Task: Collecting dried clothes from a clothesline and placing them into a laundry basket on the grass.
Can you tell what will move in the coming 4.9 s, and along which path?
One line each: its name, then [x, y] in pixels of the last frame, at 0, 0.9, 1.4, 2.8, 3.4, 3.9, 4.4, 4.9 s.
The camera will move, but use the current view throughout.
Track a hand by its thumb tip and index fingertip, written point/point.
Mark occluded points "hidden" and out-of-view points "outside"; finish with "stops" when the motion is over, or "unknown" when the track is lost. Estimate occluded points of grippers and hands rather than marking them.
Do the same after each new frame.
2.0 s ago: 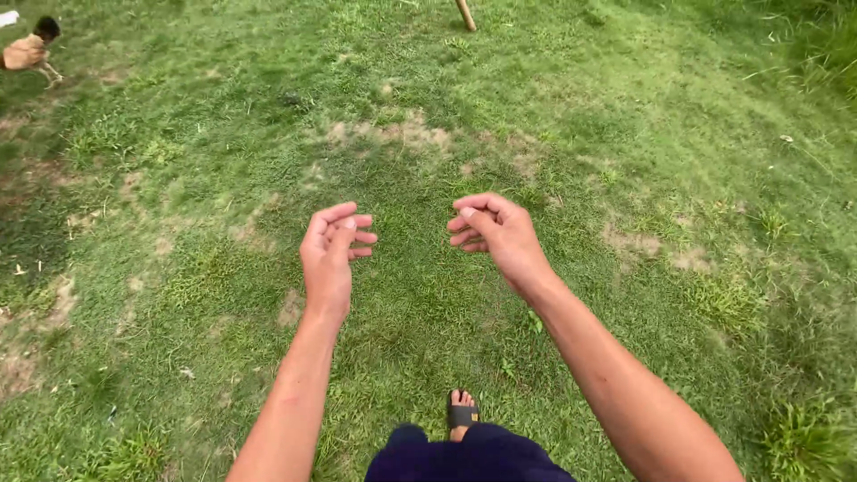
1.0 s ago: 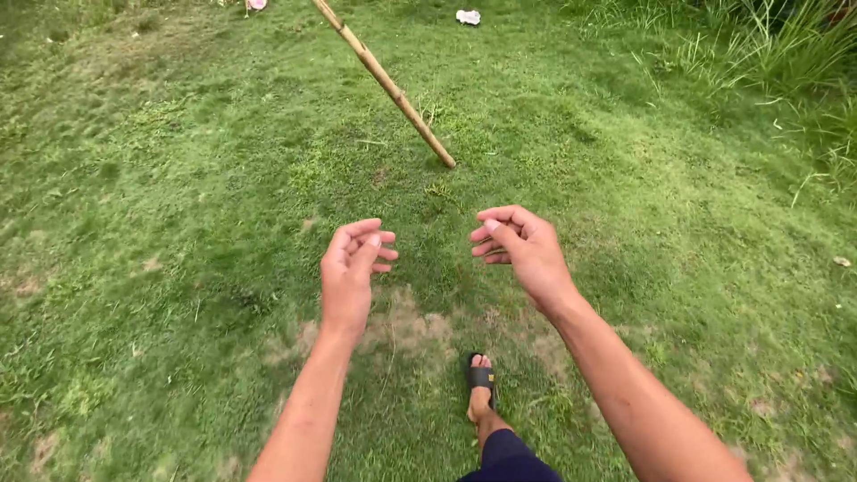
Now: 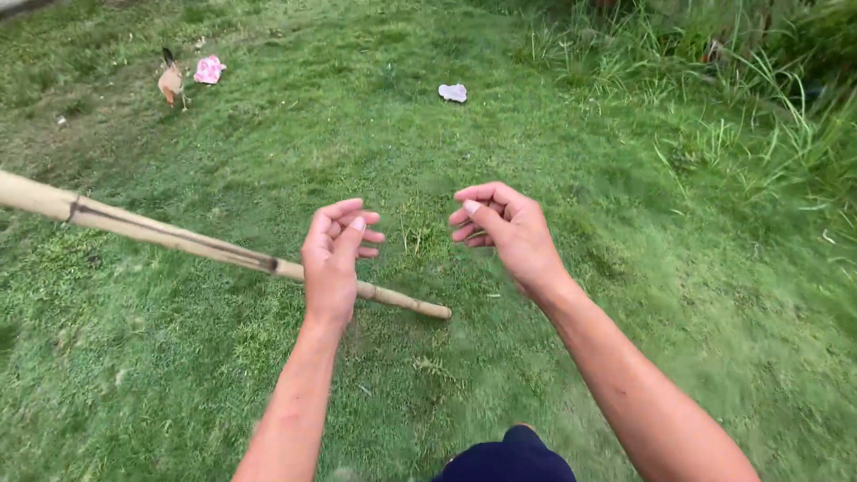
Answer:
small white cloth: [453, 92] [453, 92] [453, 92] [453, 92] [448, 108] [445, 66] [431, 20] outside
left hand: [357, 220]/[358, 202] [353, 42]/[351, 37] outside [428, 39]/[426, 41] [432, 80]/[429, 82] [438, 66]/[429, 61] [425, 24]/[427, 25] outside
right hand: [471, 200]/[458, 195] [418, 22]/[411, 24] outside [467, 59]/[466, 62] [453, 112]/[455, 111] [446, 58]/[445, 59] [433, 8]/[432, 11] outside

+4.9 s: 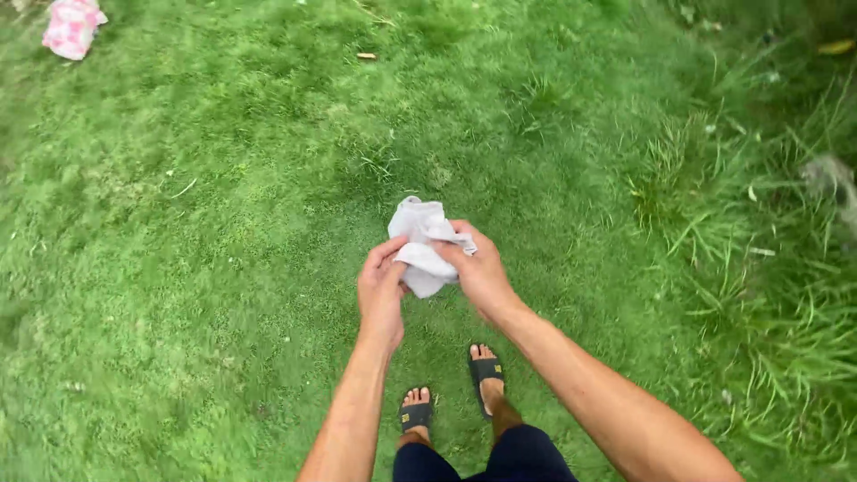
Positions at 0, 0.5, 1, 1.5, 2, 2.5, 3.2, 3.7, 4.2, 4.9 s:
small white cloth: [424, 246] [298, 387] outside outside outside outside outside outside outside hidden
left hand: [407, 258]/[408, 235] [267, 413]/[265, 388] outside outside outside outside outside outside outside unknown
right hand: [436, 238]/[432, 224] [300, 403]/[288, 384] outside outside outside outside outside outside unknown

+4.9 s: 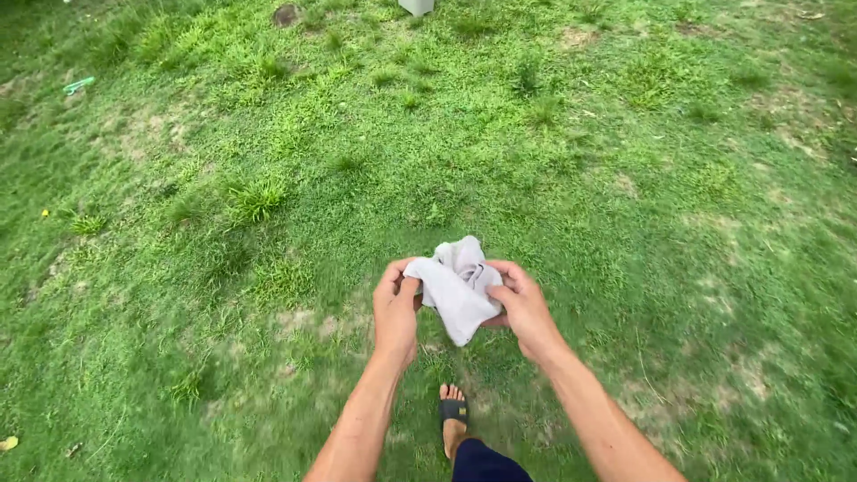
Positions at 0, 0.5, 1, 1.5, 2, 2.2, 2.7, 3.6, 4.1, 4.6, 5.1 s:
small white cloth: [457, 288] [412, 138] [379, 54] outside outside outside outside outside outside stops
left hand: [414, 273]/[422, 265] [372, 129]/[379, 126] [363, 43]/[368, 48] outside outside outside outside outside outside outside outside
right hand: [487, 290]/[482, 273] [426, 100]/[422, 102] [382, 16]/[387, 17] outside outside outside outside outside outside outside outside

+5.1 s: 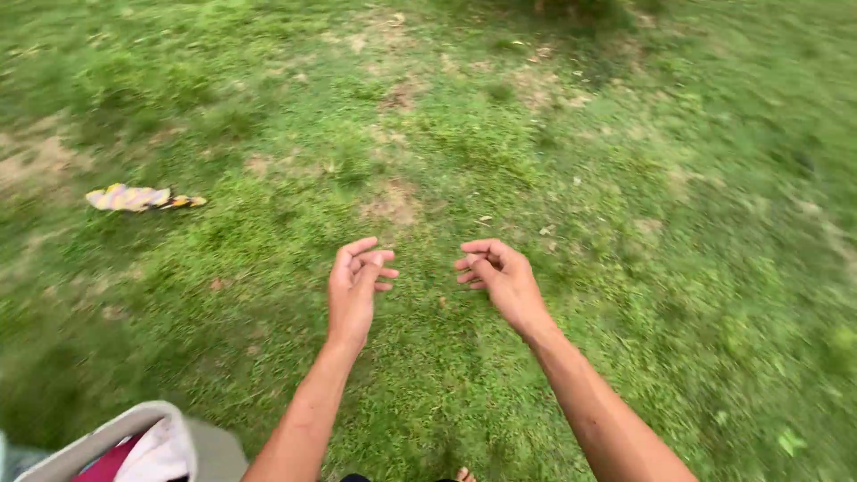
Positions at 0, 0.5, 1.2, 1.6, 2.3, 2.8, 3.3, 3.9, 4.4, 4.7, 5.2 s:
left hand: [378, 259]/[375, 245] [577, 238]/[578, 224] [808, 196]/[815, 186] outside outside outside outside outside outside outside outside
right hand: [471, 260]/[462, 254] [695, 297]/[684, 287] outside outside outside outside outside outside outside outside outside

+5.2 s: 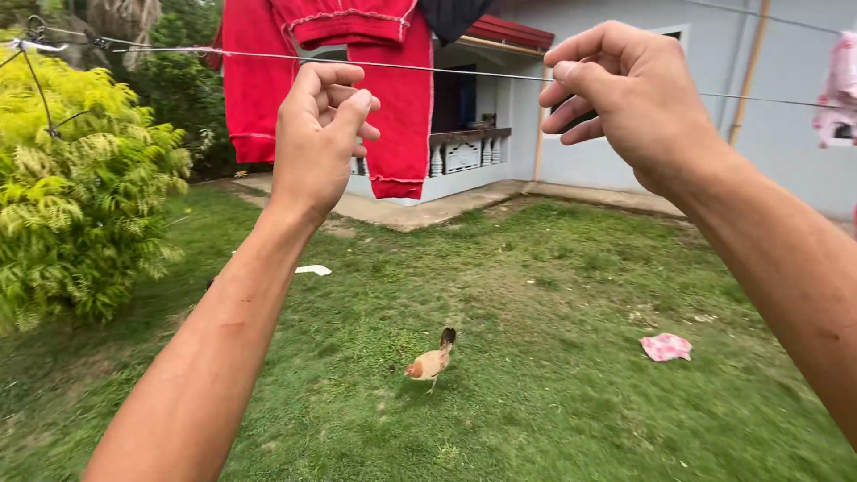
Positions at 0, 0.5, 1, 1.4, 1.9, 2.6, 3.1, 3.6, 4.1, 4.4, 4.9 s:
red pants with white stitching: [341, 47] [341, 47] [330, 32] [394, 91] [481, 271] [616, 297] [508, 339] outside outside outside hidden
left hand: [362, 96]/[356, 80] [375, 96]/[339, 75] [376, 106]/[360, 103] [421, 196]/[411, 192] [468, 312]/[456, 297] [608, 338]/[579, 290] [469, 352]/[478, 345] outside outside unknown
right hand: [562, 70]/[551, 65] [486, 24]/[483, 17] [476, 56]/[468, 48] [453, 119]/[451, 104] [480, 179]/[474, 184] [611, 252]/[604, 255] [567, 330]/[561, 332] [353, 426]/[339, 421] outside outside unknown

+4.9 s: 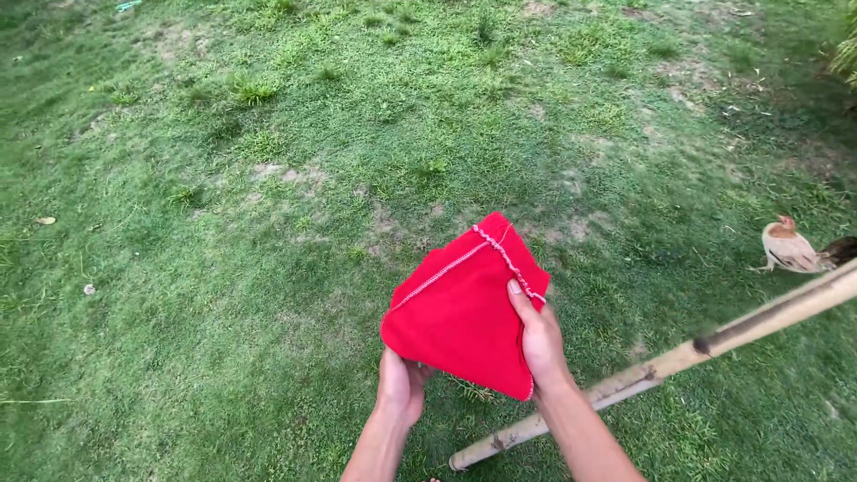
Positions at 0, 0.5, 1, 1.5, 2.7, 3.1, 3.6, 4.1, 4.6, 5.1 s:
red pants with white stitching: [466, 308] [381, 201] [345, 100] [334, 16] outside outside outside outside outside outside
left hand: [398, 330]/[419, 330] [330, 204]/[356, 199] [308, 119]/[319, 115] [291, 20]/[315, 24] outside outside outside outside outside outside
right hand: [515, 285]/[501, 282] [412, 175]/[404, 178] [354, 78]/[365, 77] [347, 7]/[358, 6] outside outside outside outside outside outside

